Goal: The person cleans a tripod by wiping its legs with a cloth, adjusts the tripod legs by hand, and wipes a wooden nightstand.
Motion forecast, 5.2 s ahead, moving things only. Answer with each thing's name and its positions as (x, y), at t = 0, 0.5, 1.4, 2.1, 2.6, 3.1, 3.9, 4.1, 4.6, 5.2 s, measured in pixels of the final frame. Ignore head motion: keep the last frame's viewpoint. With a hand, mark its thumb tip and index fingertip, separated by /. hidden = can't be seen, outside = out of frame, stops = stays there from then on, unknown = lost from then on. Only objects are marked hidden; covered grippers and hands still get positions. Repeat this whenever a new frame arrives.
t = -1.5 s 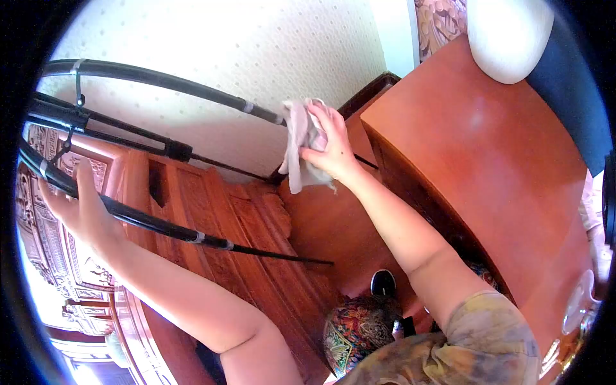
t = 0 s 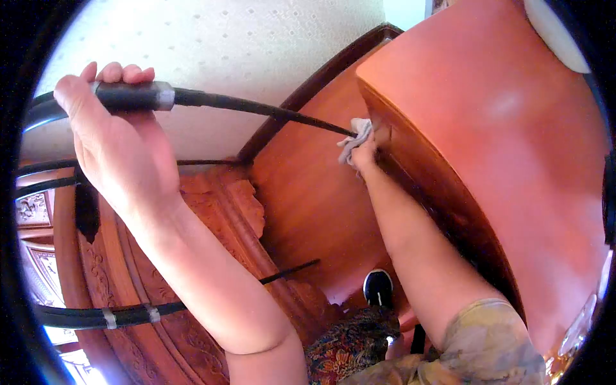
light gray cleaning cloth: (355, 141) (358, 144) (424, 224) (573, 262) (589, 263) stops
black tripod with vintage camera: (82, 173) (48, 188) hidden hidden hidden hidden hidden hidden hidden hidden
left hand: (63, 86)/(103, 62) (61, 79)/(99, 59) (101, 89)/(109, 93) unknown
right hand: (360, 131)/(360, 123) (352, 132)/(345, 131) unknown

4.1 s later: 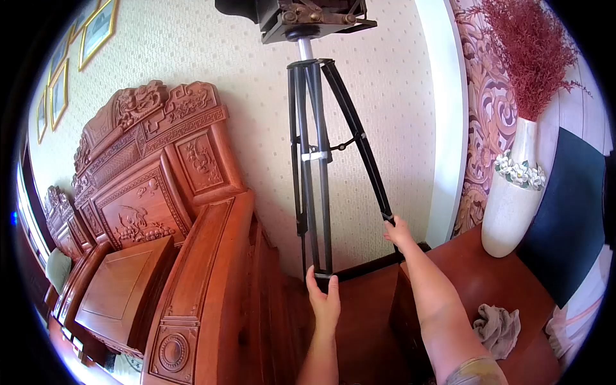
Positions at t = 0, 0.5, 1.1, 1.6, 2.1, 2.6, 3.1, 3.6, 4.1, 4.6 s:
black tripod with vintage camera: (325, 166) (343, 159) (343, 157) (344, 158) (357, 155) (369, 145) (369, 150) (366, 193) (381, 194) (376, 160)
left hand: (334, 276)/(314, 266) (361, 280)/(339, 263) (363, 282)/(336, 264) (360, 279)/(338, 263) (367, 275)/(347, 257) (374, 259)/(355, 240) (327, 237)/(320, 231) (332, 224)/(319, 216) (338, 214)/(332, 214) (343, 224)/(334, 222)
right hand: (386, 223)/(388, 217) (398, 226)/(405, 215) (399, 230)/(409, 211) (383, 182)/(392, 166) (395, 168)/(393, 168) (406, 162)/(403, 161) (405, 196)/(411, 183) (361, 276)/(365, 263) (382, 269)/(381, 260) (382, 274)/(379, 265)

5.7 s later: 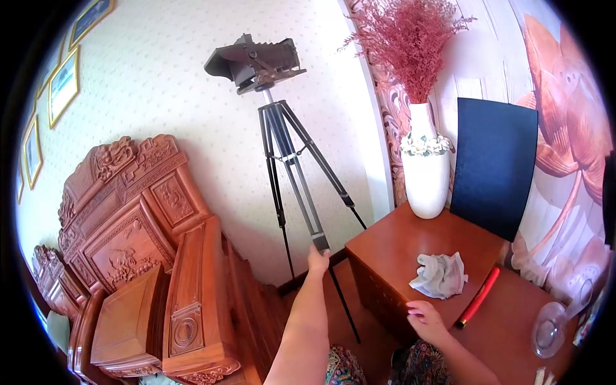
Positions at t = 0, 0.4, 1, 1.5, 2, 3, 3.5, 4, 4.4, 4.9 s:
light gray cleaning cloth: (439, 275) (439, 275) (435, 275) (432, 303) (502, 346) (334, 341) (345, 261) (358, 249) (285, 259) (334, 247)
left hand: (329, 250)/(320, 247) (325, 259)/(310, 255) (342, 350)/(346, 345) (359, 360)/(364, 357) (371, 363)/(376, 360) (361, 326)/(357, 329) (351, 247)/(350, 250) (342, 234)/(346, 228) (297, 240)/(296, 242) (336, 236)/(337, 239)
right hand: (410, 318)/(411, 305) (469, 324)/(470, 314) (431, 286)/(435, 266) (438, 319)/(436, 300) (521, 344)/(509, 338) (416, 328)/(418, 311) (399, 268)/(400, 257) stops

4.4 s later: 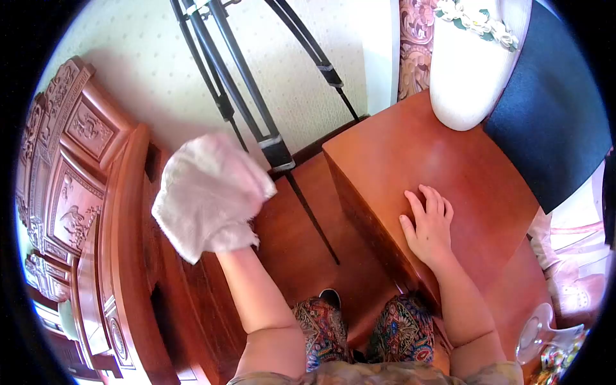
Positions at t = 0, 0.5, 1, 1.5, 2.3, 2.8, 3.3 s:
light gray cleaning cloth: (212, 195) (304, 149) (315, 170) (322, 155) (292, 206) (280, 245) (395, 335)
left hand: (228, 160)/(229, 162) (308, 135)/(310, 140) (333, 160)/(331, 160) (324, 151)/(319, 150) (298, 194)/(290, 193) (284, 229)/(272, 221) (351, 355)/(379, 293)

